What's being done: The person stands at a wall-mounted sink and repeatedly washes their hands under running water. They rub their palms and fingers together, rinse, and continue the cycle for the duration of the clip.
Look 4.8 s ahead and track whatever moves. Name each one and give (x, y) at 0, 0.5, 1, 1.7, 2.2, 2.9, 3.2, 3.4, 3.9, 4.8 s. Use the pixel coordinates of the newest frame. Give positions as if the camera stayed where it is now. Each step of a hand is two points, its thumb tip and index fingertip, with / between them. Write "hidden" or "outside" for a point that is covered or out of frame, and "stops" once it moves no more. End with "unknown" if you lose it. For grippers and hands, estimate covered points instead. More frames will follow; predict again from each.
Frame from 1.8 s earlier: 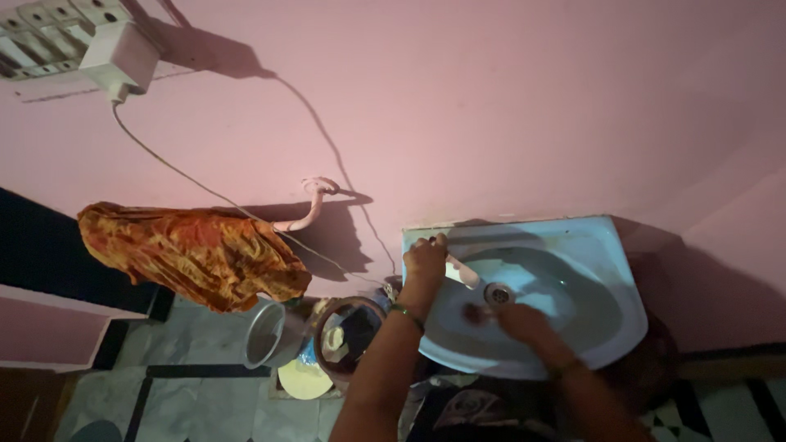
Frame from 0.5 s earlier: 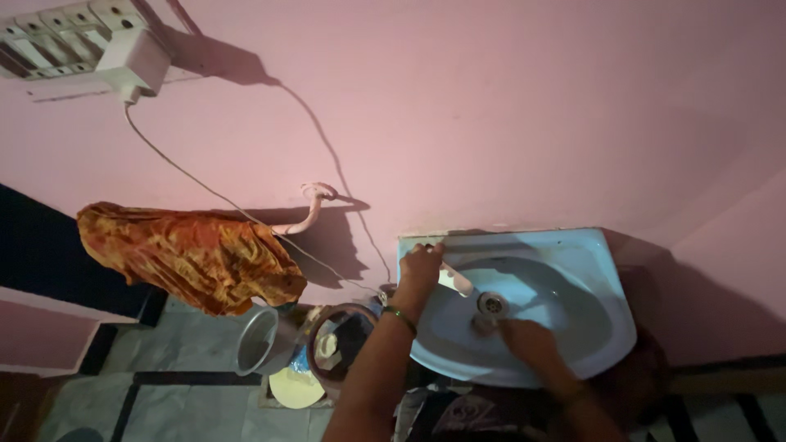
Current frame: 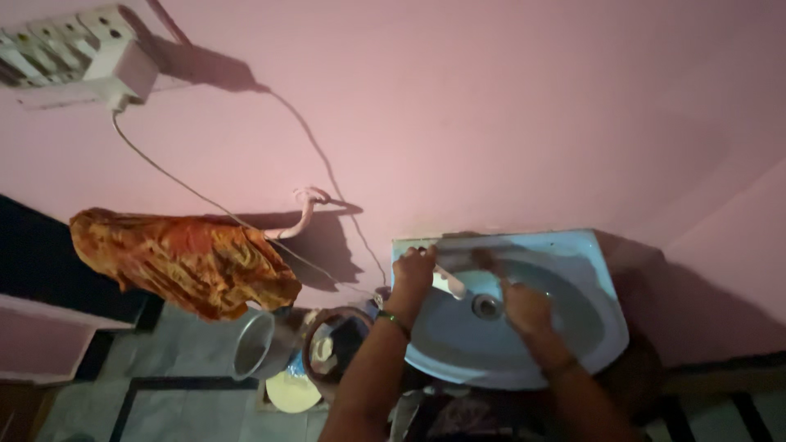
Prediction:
red scrub brush with dark handle: (495, 273) (522, 266) (554, 271) (583, 278) (519, 253) (593, 281) (539, 267) (565, 269) (606, 369) (524, 387)
right hand: (500, 295)/(500, 268) (526, 286)/(526, 273) (554, 288)/(551, 272) (577, 292)/(579, 279) (528, 270)/(523, 250) (591, 289)/(592, 274) (541, 288)/(541, 268) (568, 288)/(565, 268) (605, 407)/(613, 385) (531, 431)/(537, 407)

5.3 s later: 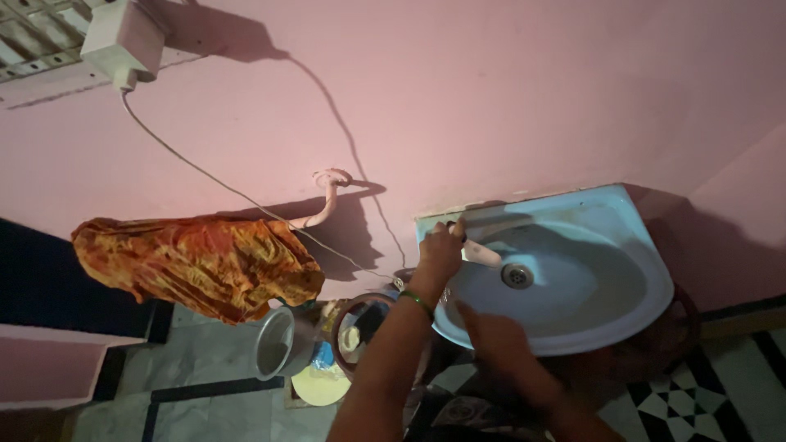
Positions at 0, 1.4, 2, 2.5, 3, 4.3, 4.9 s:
red scrub brush with dark handle: (456, 303) (532, 289) (512, 274) (523, 298) (583, 276) (582, 271) (542, 261)
right hand: (477, 340)/(460, 302) (539, 298)/(536, 294) (520, 278)/(518, 275) (527, 300)/(525, 299) (576, 271)/(578, 280) (573, 268)/(581, 278) (549, 267)/(543, 264)

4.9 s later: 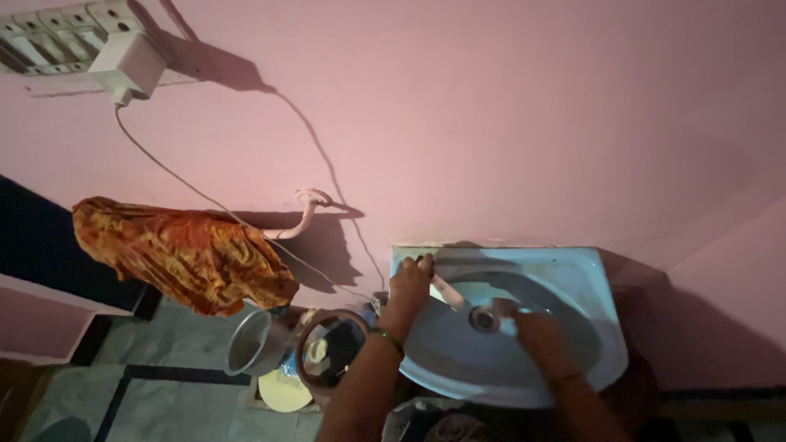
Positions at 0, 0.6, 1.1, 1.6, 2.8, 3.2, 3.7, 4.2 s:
red scrub brush with dark handle: (508, 312) (470, 348) (456, 347) (524, 328) (485, 279) (586, 301) (494, 262) (613, 336)
right hand: (514, 319)/(510, 315) (483, 350)/(480, 346) (468, 351)/(469, 346) (520, 327)/(518, 325) (496, 291)/(492, 277) (555, 289)/(555, 277) (501, 281)/(501, 277) (597, 336)/(597, 317)

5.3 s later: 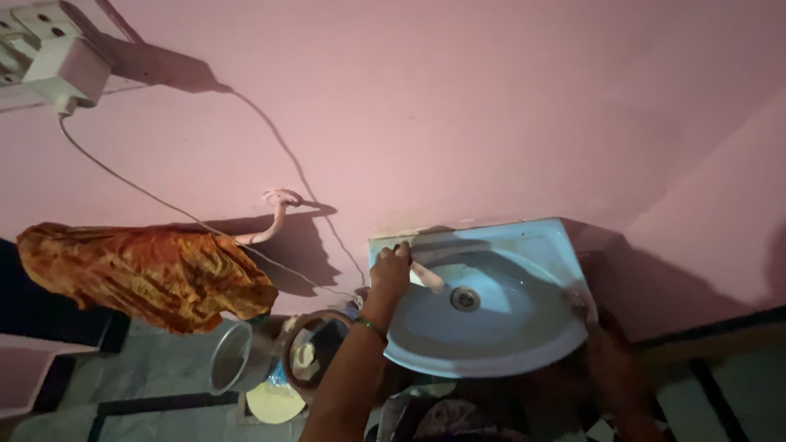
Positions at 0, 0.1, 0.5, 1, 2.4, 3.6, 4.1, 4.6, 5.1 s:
red scrub brush with dark handle: (585, 312) (575, 335) (418, 338) (473, 308) (454, 335) (454, 336) (525, 313) (503, 300) (431, 328)
right hand: (591, 341)/(590, 325) (579, 363)/(576, 342) (441, 344)/(432, 338) (480, 313)/(475, 302) (463, 333)/(464, 330) (463, 340)/(462, 338) (512, 308)/(519, 314) (502, 300)/(498, 302) (443, 329)/(443, 328)

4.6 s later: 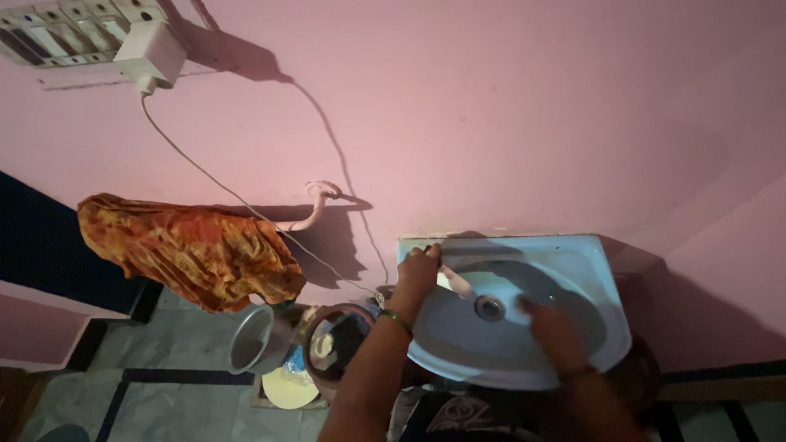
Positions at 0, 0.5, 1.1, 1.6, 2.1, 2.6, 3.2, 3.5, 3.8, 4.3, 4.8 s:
red scrub brush with dark handle: (529, 307) (452, 326) (456, 339) (538, 327) (547, 313) (455, 313) (497, 295) (481, 264) (590, 267) (518, 253) (498, 275)
right hand: (529, 307)/(524, 309) (465, 329)/(464, 328) (473, 345)/(474, 337) (523, 329)/(537, 337) (533, 317)/(538, 318) (468, 313)/(460, 305) (505, 306)/(501, 300) (488, 284)/(481, 269) (581, 286)/(580, 273) (521, 273)/(516, 261) (500, 292)/(497, 278)

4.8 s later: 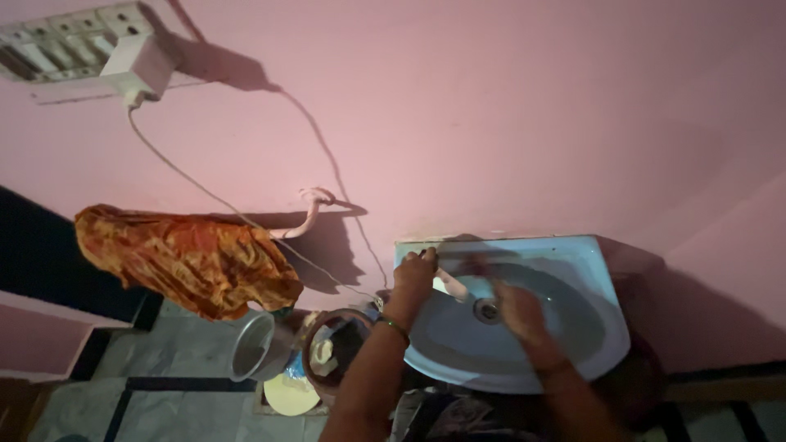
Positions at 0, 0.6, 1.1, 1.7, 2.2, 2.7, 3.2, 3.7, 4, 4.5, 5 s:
red scrub brush with dark handle: (486, 275) (594, 317) (471, 386) (465, 307) (484, 315) stops
left hand: (431, 269)/(429, 255) (428, 275)/(427, 251) (435, 270)/(425, 254) (437, 273)/(425, 255) (435, 300)/(431, 292) (467, 295)/(477, 297) (467, 302)/(469, 295) (460, 307)/(460, 298) (427, 304)/(423, 298) (430, 292)/(420, 280) (433, 269)/(416, 249)
right hand: (497, 292)/(494, 278) (604, 328)/(600, 305) (511, 403)/(502, 376) (477, 317)/(471, 302) (468, 283)/(461, 281) (507, 335)/(515, 347) (474, 286)/(466, 291) (467, 288)/(455, 295) (446, 316)/(443, 324) (506, 292)/(510, 285) (493, 327)/(494, 318)

